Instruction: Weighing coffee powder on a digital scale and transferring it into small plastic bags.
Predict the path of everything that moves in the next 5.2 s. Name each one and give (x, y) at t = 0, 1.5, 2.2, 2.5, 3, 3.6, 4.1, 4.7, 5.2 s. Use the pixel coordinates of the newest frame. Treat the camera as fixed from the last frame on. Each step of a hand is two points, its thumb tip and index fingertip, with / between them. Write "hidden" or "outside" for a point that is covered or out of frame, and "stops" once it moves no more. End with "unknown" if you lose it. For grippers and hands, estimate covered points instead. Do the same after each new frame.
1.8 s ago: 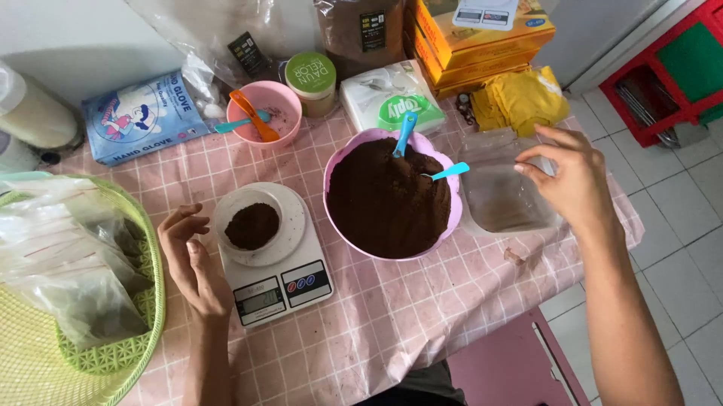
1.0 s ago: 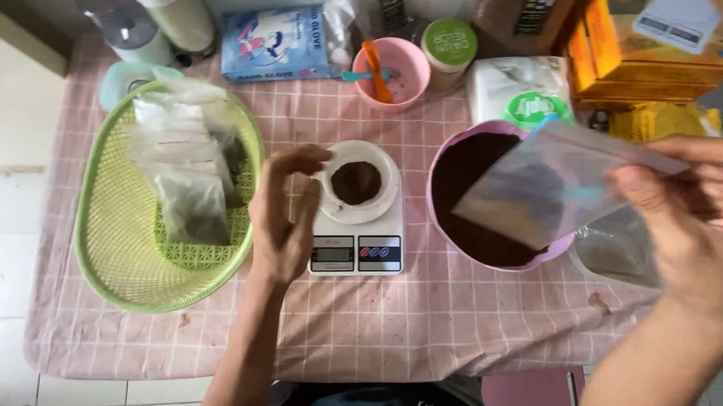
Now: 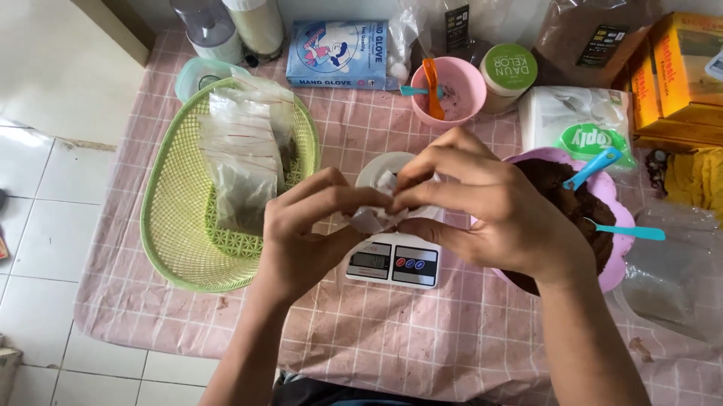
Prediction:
small clear zip bag: (384, 214) (562, 203) (550, 184) (549, 180) (541, 190) (578, 147) (630, 168) (663, 195) (602, 183)
left hand: (385, 226)/(382, 202) (528, 255)/(563, 119) (511, 175)/(498, 165) (511, 164)/(500, 168) (511, 161)/(505, 175) (581, 249)/(566, 122) (595, 215)/(594, 157) (576, 187)/(553, 162) (533, 174)/(527, 152)
right hand: (400, 233)/(394, 214) (581, 239)/(593, 228) (612, 189)/(611, 188) (607, 178)/(606, 178) (603, 177)/(595, 188) (597, 184)/(584, 206) (576, 198)/(569, 202) (587, 198)/(585, 216) (591, 203)/(595, 204)

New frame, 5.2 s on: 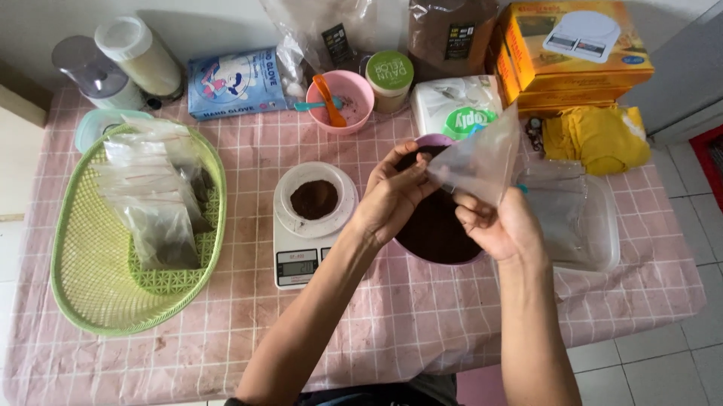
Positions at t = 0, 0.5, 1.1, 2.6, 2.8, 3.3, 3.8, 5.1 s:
small clear zip bag: (480, 161) (478, 141) (465, 139) (276, 289) (287, 282) (286, 271) (285, 279) (261, 230)
small turquoise plastic spoon: (521, 188) (521, 188) (521, 188) (521, 188) (521, 188) (521, 188) (521, 188) (465, 207)
left hand: (423, 165)/(415, 147) (426, 157)/(416, 147) (414, 167)/(407, 154) (292, 271)/(291, 241) (272, 290)/(258, 264) (315, 300)/(276, 219) (313, 304)/(299, 238) (280, 225)/(249, 199)
right hand: (479, 180)/(481, 180) (492, 192)/(507, 197) (500, 196)/(517, 160) (304, 275)/(300, 266) (309, 285)/(317, 275) (279, 311)/(289, 302) (290, 317)/(288, 314) (491, 218)/(483, 209)

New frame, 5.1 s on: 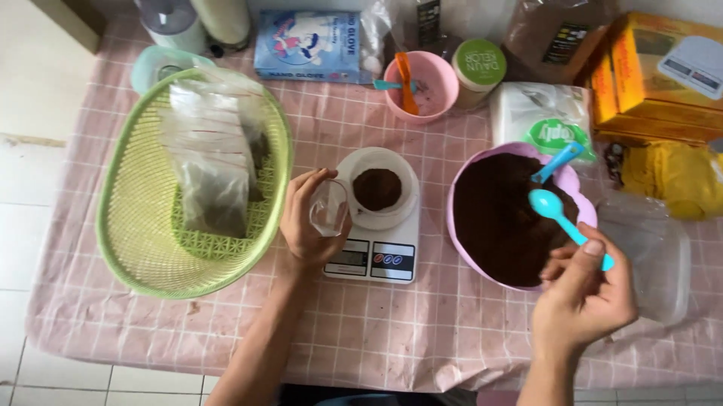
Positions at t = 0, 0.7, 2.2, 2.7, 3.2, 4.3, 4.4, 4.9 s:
small turquoise plastic spoon: (568, 227) (389, 210) (388, 218) (403, 215) (330, 222) (377, 183) (364, 190) (361, 204)
left hand: (346, 205)/(325, 173) (347, 210)/(329, 178) (353, 221)/(323, 174) (357, 223)/(329, 174) (362, 244)/(326, 176) (350, 208)/(332, 170) stops
right hand: (592, 244)/(579, 231) (403, 220)/(392, 209) (403, 225)/(395, 212) (430, 225)/(420, 213) (344, 253)/(339, 230) (395, 193)/(380, 189) (386, 198)/(370, 198) (383, 211)/(365, 214)

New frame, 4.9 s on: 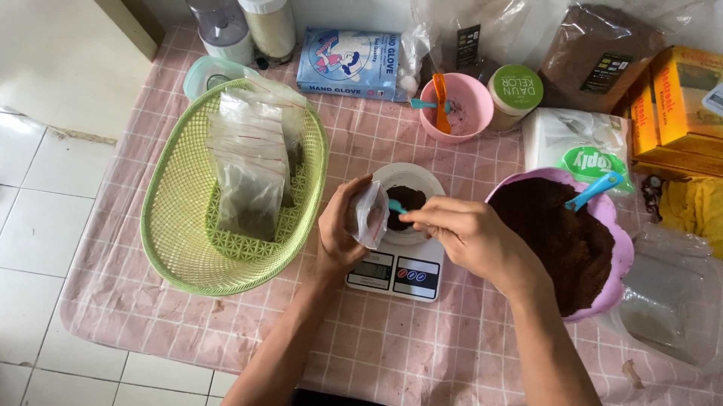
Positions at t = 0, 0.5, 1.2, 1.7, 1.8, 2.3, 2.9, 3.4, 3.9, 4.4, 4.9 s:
small turquoise plastic spoon: (401, 210) (424, 190) (427, 218) (449, 218) (448, 222) (414, 236) (419, 225) (430, 233) (425, 232) (400, 222) (406, 219)
left hand: (381, 211)/(372, 179) (381, 210)/(373, 179) (390, 222)/(374, 184) (393, 225)/(374, 186) (390, 226)/(373, 185) (388, 226)/(368, 189) (384, 217)/(371, 187) (386, 225)/(367, 183) (382, 234)/(365, 184) (380, 215)/(371, 184) (387, 222)/(377, 188)
right hand: (419, 220)/(401, 221) (435, 201)/(424, 196) (442, 217)/(429, 214) (478, 223)/(462, 215) (472, 228)/(457, 220) (424, 255)/(419, 239) (435, 235)/(423, 224) (452, 250)/(440, 234) (437, 256)/(434, 237) (412, 236)/(398, 228) (426, 240)/(406, 230)

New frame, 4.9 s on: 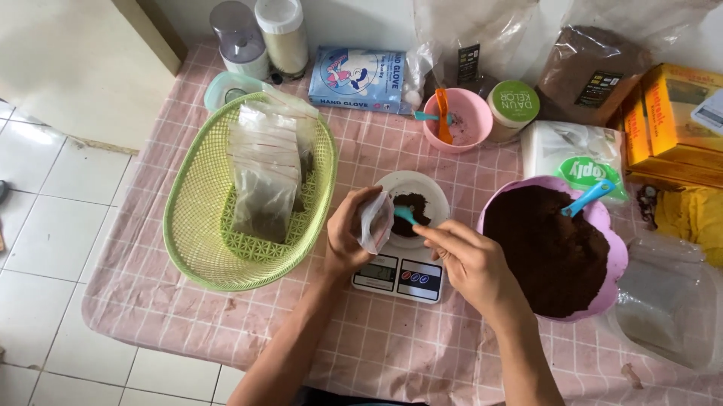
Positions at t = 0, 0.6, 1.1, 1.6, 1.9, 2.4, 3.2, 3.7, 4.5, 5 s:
small turquoise plastic spoon: (410, 219) (424, 241) (420, 238) (419, 230) (413, 229) (418, 236) (421, 244) (436, 239) (441, 237) (419, 244)
left hand: (392, 223)/(383, 190) (394, 232)/(387, 194) (392, 226)/(386, 193) (391, 227)/(385, 192) (394, 220)/(388, 192) (390, 224)/(387, 195) (393, 227)/(392, 196) (394, 228)/(393, 196) (398, 233)/(387, 199) (398, 239)/(385, 196)
right hand: (429, 239)/(410, 229) (432, 256)/(427, 238) (424, 256)/(421, 238) (429, 257)/(426, 234) (426, 252)/(420, 233) (422, 259)/(421, 239) (430, 263)/(422, 244) (439, 258)/(438, 239) (462, 255)/(452, 238) (444, 262)/(429, 245)

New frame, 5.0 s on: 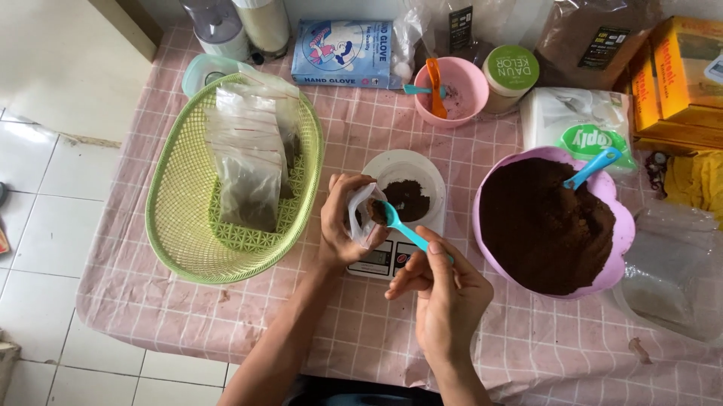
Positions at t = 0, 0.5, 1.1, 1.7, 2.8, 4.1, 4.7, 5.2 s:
small turquoise plastic spoon: (407, 230) (363, 218) (448, 199) (410, 189) (406, 202) (403, 205) (433, 203) (416, 225)
left hand: (387, 225)/(370, 181) (394, 233)/(367, 186) (382, 209)/(365, 178) (380, 209)/(367, 169) (380, 202)/(378, 175) (381, 205)/(385, 179) (386, 209)/(387, 181) (381, 207)/(379, 181)
right hand: (433, 248)/(418, 231) (374, 247)/(364, 226) (460, 213)/(452, 197) (425, 225)/(419, 196) (422, 231)/(405, 215) (428, 222)/(403, 217) (435, 238)/(439, 217) (425, 240)/(421, 222)

